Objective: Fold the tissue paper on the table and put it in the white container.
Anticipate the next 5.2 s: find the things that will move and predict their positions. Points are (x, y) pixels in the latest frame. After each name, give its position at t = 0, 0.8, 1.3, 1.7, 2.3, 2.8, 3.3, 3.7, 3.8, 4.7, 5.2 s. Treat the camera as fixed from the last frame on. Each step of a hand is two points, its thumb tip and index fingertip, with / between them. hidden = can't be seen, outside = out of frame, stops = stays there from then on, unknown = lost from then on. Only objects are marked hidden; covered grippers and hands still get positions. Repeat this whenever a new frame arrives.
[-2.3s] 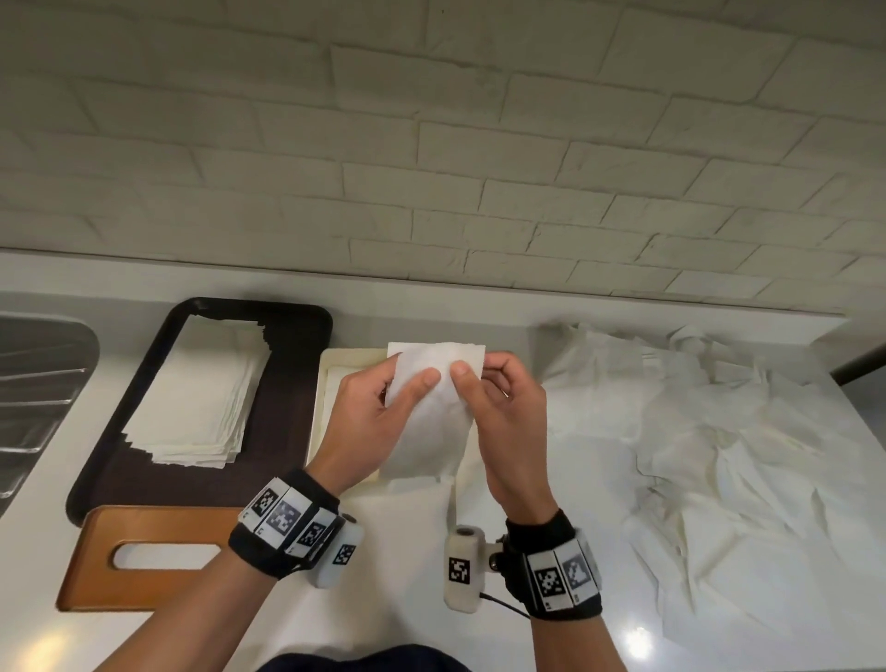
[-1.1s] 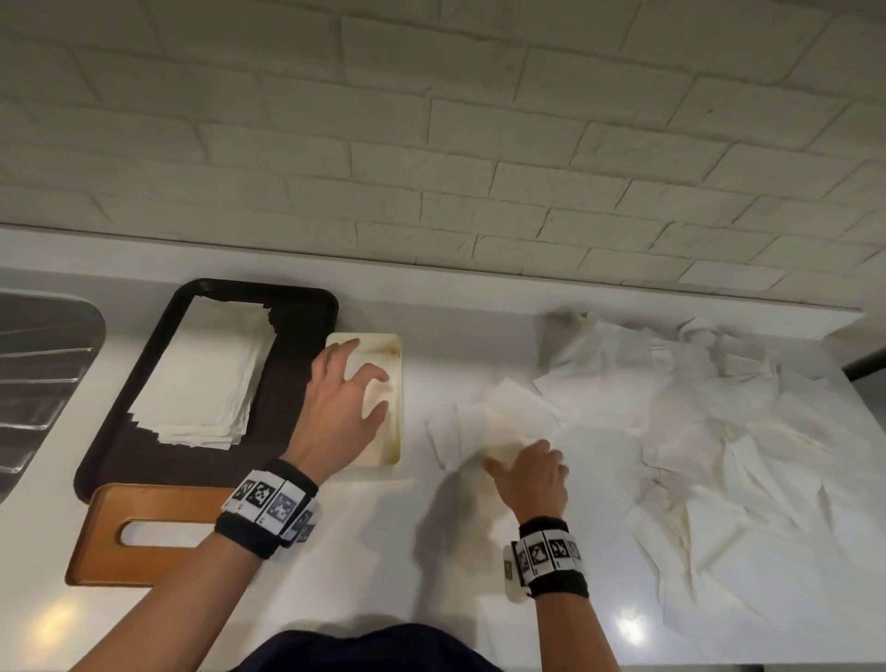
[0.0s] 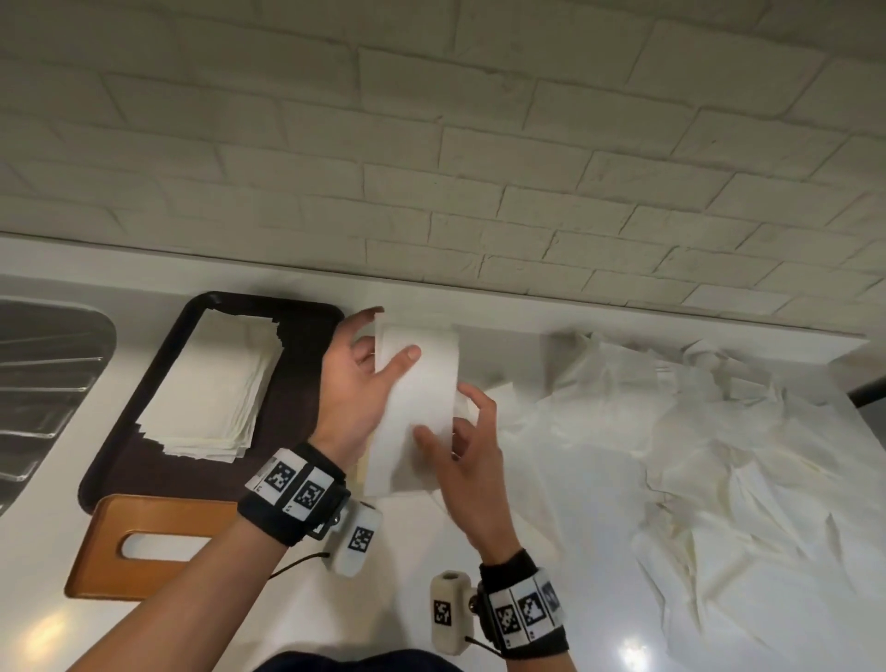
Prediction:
white tissue sheet: (413, 409) (367, 410) (371, 415) (371, 415) hidden hidden hidden hidden hidden hidden hidden
white tissue sheet: (526, 492) (526, 492) (526, 492) (544, 465) (453, 410) (359, 418) (368, 409) (368, 409) (368, 409) hidden hidden
white tissue sheet: hidden hidden hidden hidden hidden hidden hidden (460, 472) (458, 457) (362, 407) (362, 421)
white tissue sheet: hidden hidden hidden (473, 478) (473, 478) (473, 478) (463, 455) (454, 435) (452, 430) (288, 381) (280, 341)
left hand: (413, 354)/(384, 317) (357, 384)/(361, 367) (385, 424)/(392, 401) (456, 420)/(456, 406) (420, 359)/(419, 348) (341, 386)/(320, 343) (351, 458)/(362, 404) (421, 420)/(413, 393) (439, 434)/(420, 395) (303, 337)/(274, 332) (308, 345)/(296, 327)
right hand: (424, 427)/(454, 391) (370, 436)/(375, 425) (522, 509)/(530, 471) (567, 452)/(559, 459) (455, 417)/(495, 394) (369, 439)/(370, 426) (438, 431)/(446, 433) (448, 469)/(470, 479) (471, 456)/(483, 464) (376, 376)/(406, 357) (389, 430)/(369, 388)

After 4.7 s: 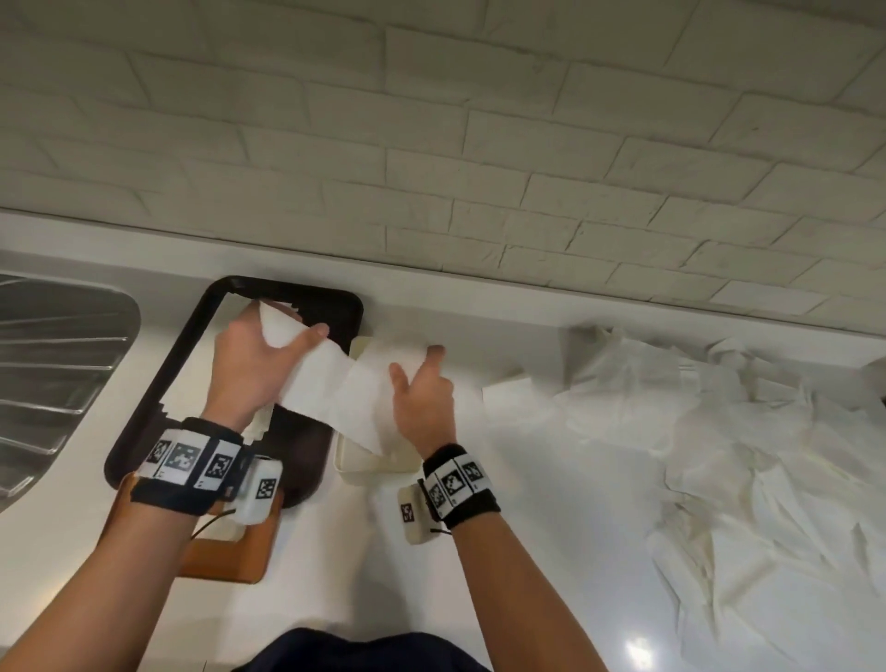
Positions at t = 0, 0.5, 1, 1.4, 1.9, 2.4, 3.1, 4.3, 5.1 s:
white tissue sheet: (379, 395) (379, 409) (381, 426) hidden hidden hidden hidden hidden hidden
white tissue sheet: (310, 367) (304, 326) (374, 345) (374, 390) (389, 405) (389, 405) hidden hidden hidden
white tissue sheet: (516, 399) (516, 399) (516, 399) (516, 399) (508, 385) (484, 392) (400, 366) (399, 406) (399, 406)
white tissue sheet: hidden hidden hidden hidden hidden hidden hidden (612, 411) (594, 476)
left hand: (323, 323)/(294, 318) (329, 331)/(316, 313) (391, 346)/(402, 307) (369, 328)/(382, 305) (394, 453)/(407, 394) (440, 393)/(434, 346) (405, 340)/(370, 261) (515, 425)/(514, 407) (573, 442)/(552, 450)
right hand: (394, 365)/(424, 347) (406, 419)/(387, 376) (397, 403)/(437, 323) (408, 415)/(404, 402) (488, 380)/(492, 370) (487, 377)/(512, 400) (422, 394)/(434, 354) (581, 443)/(580, 418) (626, 490)/(640, 495)

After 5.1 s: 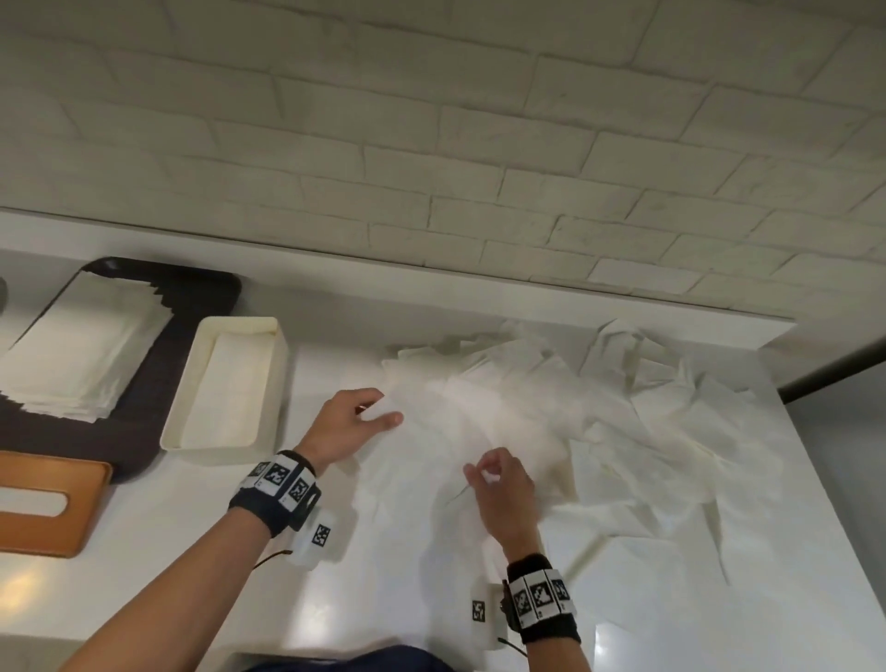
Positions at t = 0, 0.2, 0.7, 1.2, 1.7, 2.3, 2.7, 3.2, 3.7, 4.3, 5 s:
white tissue sheet: (422, 450) (423, 418) (320, 390) (230, 382) (217, 413) (201, 365) (215, 385) (215, 385) (215, 385) hidden hidden
white tissue sheet: hidden hidden hidden hidden hidden hidden (391, 376) (391, 376) (407, 381) (228, 388) hidden
white tissue sheet: hidden hidden hidden hidden hidden hidden (391, 457) (416, 458) (411, 485) (229, 400) (192, 377)
left hand: (402, 416)/(382, 424) (381, 403)/(362, 395) (282, 361)/(273, 311) (185, 357)/(196, 312) (180, 347)/(196, 373) (206, 307)/(221, 301) (235, 432)/(263, 375) (373, 397)/(365, 390) (416, 400)/(388, 369) (227, 396)/(236, 351) (211, 434)/(216, 384)
right hand: (470, 466)/(480, 470) (483, 429)/(490, 439) (364, 412)/(401, 369) (340, 411)/(320, 370) (321, 408)/(310, 386) (234, 409)/(228, 399) (271, 405)/(266, 400) (430, 460)/(443, 459) (418, 480)/(446, 471) (265, 411)/(289, 365) (224, 396)/(232, 346)

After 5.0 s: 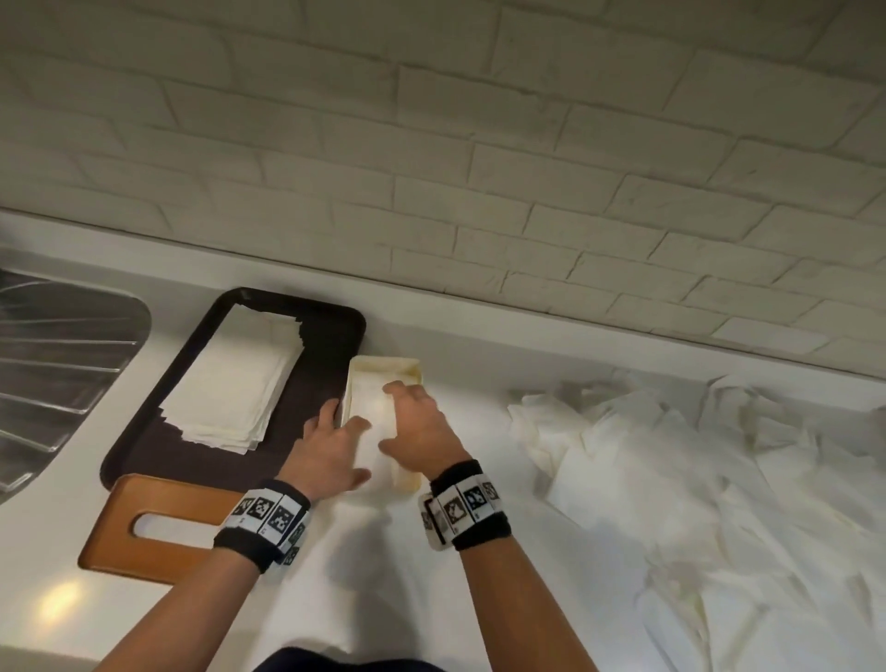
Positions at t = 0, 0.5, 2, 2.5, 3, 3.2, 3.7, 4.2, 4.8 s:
white tissue sheet: (547, 430) (555, 437) (410, 422) (410, 422) hidden hidden hidden hidden hidden
white tissue sheet: hidden hidden hidden (504, 427) (455, 449) (436, 448) (414, 460) (419, 450) (388, 425)
left hand: (369, 476)/(366, 424) (456, 431)/(464, 407) (386, 481)/(394, 413) (474, 401)/(448, 359) (424, 365)/(417, 390) (407, 364)/(411, 374) (404, 396)/(421, 401) (396, 387)/(385, 378) (400, 422)/(369, 395)
right hand: (385, 439)/(389, 388) (554, 432)/(581, 403) (483, 435)/(476, 418) (505, 401)/(515, 361) (515, 402)/(500, 430) (497, 399)/(482, 423) (463, 411)/(448, 417) (487, 402)/(482, 416) (429, 444)/(452, 443)

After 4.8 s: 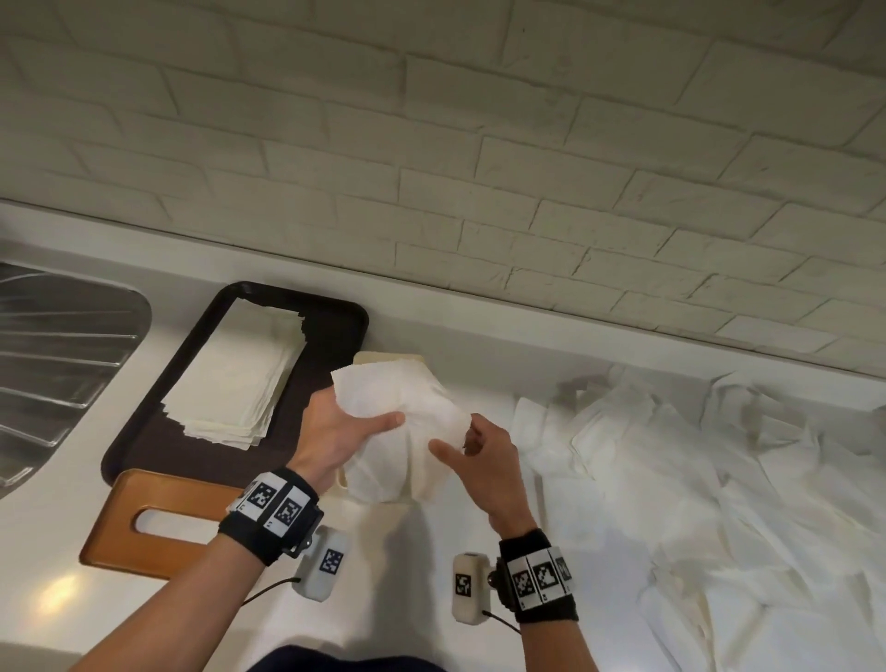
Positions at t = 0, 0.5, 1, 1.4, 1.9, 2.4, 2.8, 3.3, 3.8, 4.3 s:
white tissue sheet: (399, 423) (374, 412) (380, 418) (411, 425) (411, 425) (411, 425) (411, 425) hidden hidden hidden
white tissue sheet: (570, 510) (570, 510) (570, 510) (570, 510) (576, 510) (525, 485) (482, 473) (388, 410) (401, 425) (401, 425)
left hand: (406, 419)/(374, 392) (343, 357)/(384, 375) (374, 355)/(366, 319) (401, 464)/(412, 406) (488, 445)/(488, 420) (524, 453)/(516, 434) (475, 460)/(448, 436) (375, 367)/(387, 334) (390, 474)/(410, 411) (517, 463)/(510, 433)
right hand: (434, 441)/(457, 440) (360, 471)/(384, 408) (412, 451)/(403, 441) (432, 440)/(425, 429) (561, 497)/(568, 492) (547, 460)/(565, 463) (522, 444)/(531, 442) (404, 449)/(396, 449) (500, 433)/(490, 421) (573, 448)/(576, 434)

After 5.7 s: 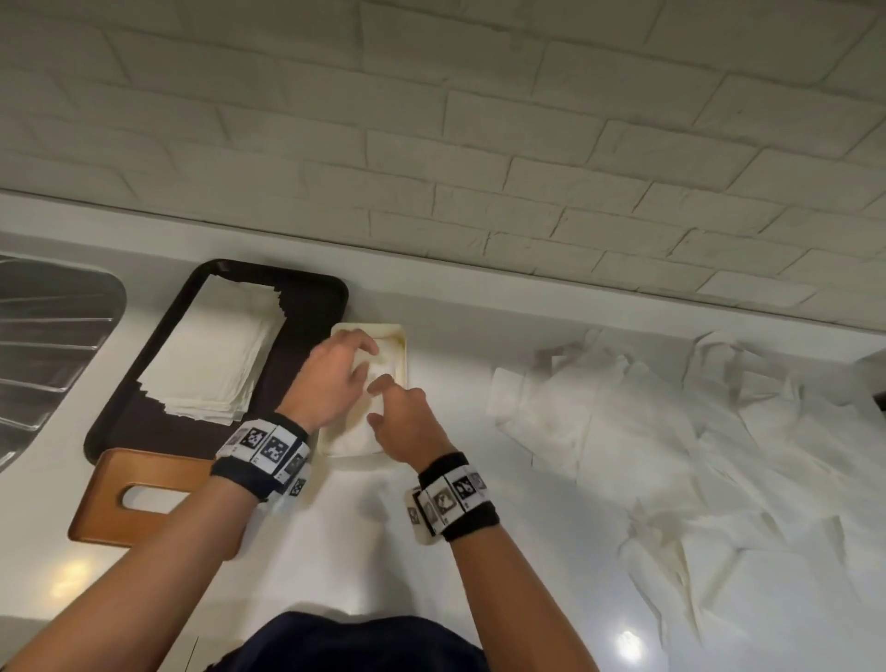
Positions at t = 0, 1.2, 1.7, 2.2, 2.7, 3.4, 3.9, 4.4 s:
white tissue sheet: hidden (521, 399) (367, 384) (366, 387) (366, 387) hidden hidden hidden
white tissue sheet: hidden hidden (517, 407) (517, 407) (523, 388) (422, 387) (370, 411) (366, 409)
white tissue sheet: hidden hidden hidden hidden (621, 430) (524, 421) (387, 320) (364, 323)
left hand: (363, 366)/(375, 350) (504, 368)/(497, 375) (356, 320)/(353, 309) (446, 390)/(451, 382) (568, 409)/(540, 388) (406, 362)/(397, 352) (357, 392)/(358, 376) (362, 393)/(350, 371)
right hand: (374, 410)/(373, 391) (544, 397)/(547, 402) (395, 422)/(390, 418) (586, 404)/(610, 406) (602, 448)/(640, 448) (524, 397)/(527, 370) (394, 329)/(409, 268) (370, 329)/(383, 269)

